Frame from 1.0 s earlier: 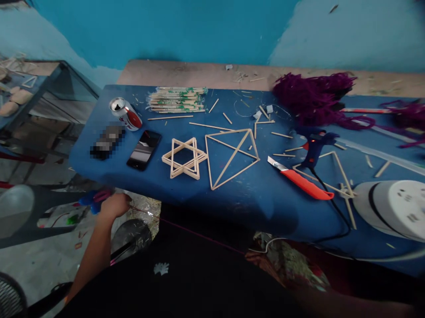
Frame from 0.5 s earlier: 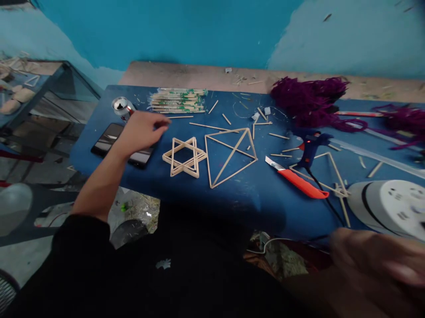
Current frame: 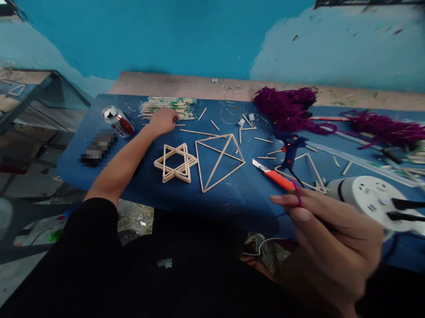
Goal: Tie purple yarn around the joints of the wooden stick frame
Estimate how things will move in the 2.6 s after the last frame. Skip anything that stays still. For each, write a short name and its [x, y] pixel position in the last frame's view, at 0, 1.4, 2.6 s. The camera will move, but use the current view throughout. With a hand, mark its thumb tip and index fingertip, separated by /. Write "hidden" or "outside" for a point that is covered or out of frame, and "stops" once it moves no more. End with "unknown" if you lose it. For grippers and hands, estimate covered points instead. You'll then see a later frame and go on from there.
purple yarn strand: [297, 194] [241, 133] [232, 133]
long wooden stick: [166, 125] [209, 138] [216, 139]
left hand: [172, 125]/[176, 121] [222, 136]/[228, 137] [225, 135]/[227, 136]
right hand: [277, 203]/[274, 196] [255, 136]/[246, 135] [238, 134]/[227, 132]

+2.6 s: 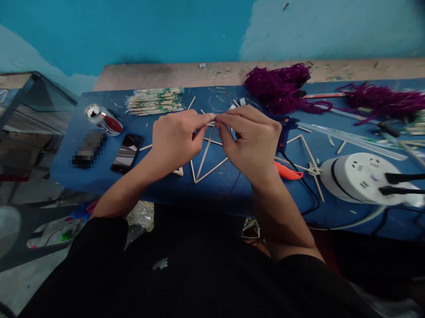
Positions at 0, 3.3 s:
purple yarn strand: [216, 121] [198, 127]
left hand: [208, 124]/[211, 125] [167, 98]/[163, 93]
right hand: [220, 122]/[210, 121] [271, 150]/[274, 157]

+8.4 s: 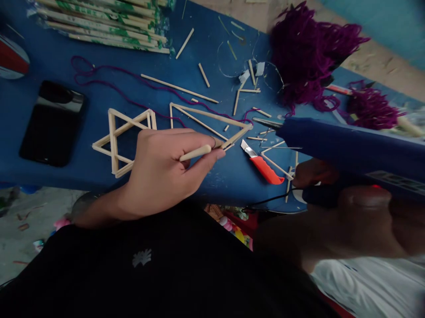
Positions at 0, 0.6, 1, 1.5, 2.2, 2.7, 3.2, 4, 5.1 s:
long wooden stick: [198, 152] [165, 168] hidden [176, 207] [213, 140] [206, 149] [201, 145] [190, 142] [192, 150]
blue hot glue gun: hidden hidden [324, 132] [308, 125] [343, 145] stops
left hand: [223, 148]/[219, 155] [218, 162]/[219, 154] unknown

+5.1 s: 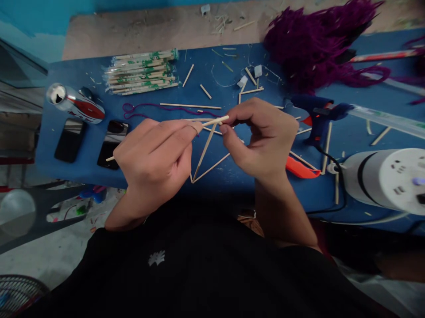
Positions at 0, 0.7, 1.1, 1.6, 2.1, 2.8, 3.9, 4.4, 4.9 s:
long wooden stick: [178, 134] [177, 136] [178, 136] [177, 137] [178, 136] [185, 135] [190, 134] [187, 136] [180, 137]
left hand: [183, 135]/[206, 129] [185, 135]/[203, 129] [185, 136]/[203, 130] [186, 137]/[204, 130] [189, 135]/[202, 126] [182, 136]/[197, 125] [176, 142]/[202, 121] [171, 144]/[195, 119] [158, 147]/[175, 121]
right hand: [220, 125]/[220, 129] [220, 126]/[221, 130] [220, 126]/[220, 131] [221, 127]/[220, 132] [221, 125]/[220, 130] [221, 128]/[221, 130] [270, 132]/[254, 122] [258, 128]/[247, 126] [254, 128]/[244, 126]

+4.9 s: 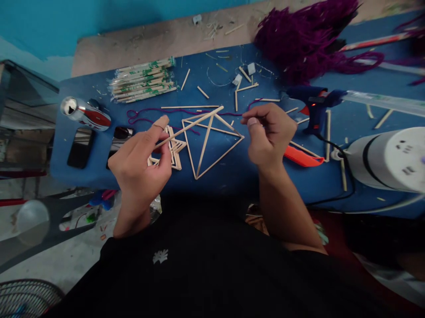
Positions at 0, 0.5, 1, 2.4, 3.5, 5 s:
long wooden stick: [181, 132] [179, 134] [175, 135] [175, 136] stops
left hand: [161, 142]/[174, 116] [155, 149]/[164, 127] [157, 153]/[168, 144] stops
right hand: [250, 119]/[241, 119] [227, 120]/[228, 102] [221, 109]/[220, 112] [212, 114]/[218, 109] [215, 112]/[218, 112] [208, 114]/[210, 113]

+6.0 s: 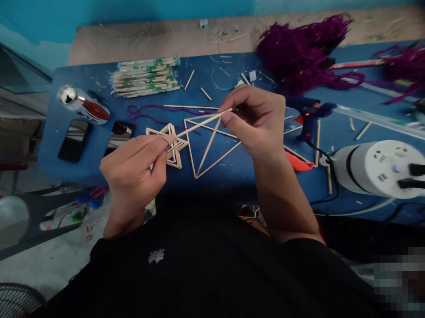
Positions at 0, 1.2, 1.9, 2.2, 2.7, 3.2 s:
left hand: [165, 147]/[184, 141] [166, 146]/[183, 140] [164, 144]/[182, 142] [165, 145]/[183, 141] [167, 145]/[178, 130] [112, 96]/[98, 82]
right hand: [219, 116]/[219, 115] [220, 113]/[220, 114] [220, 118]/[220, 112] [213, 116]/[222, 113] [219, 126]/[217, 109] [282, 142]/[268, 128]

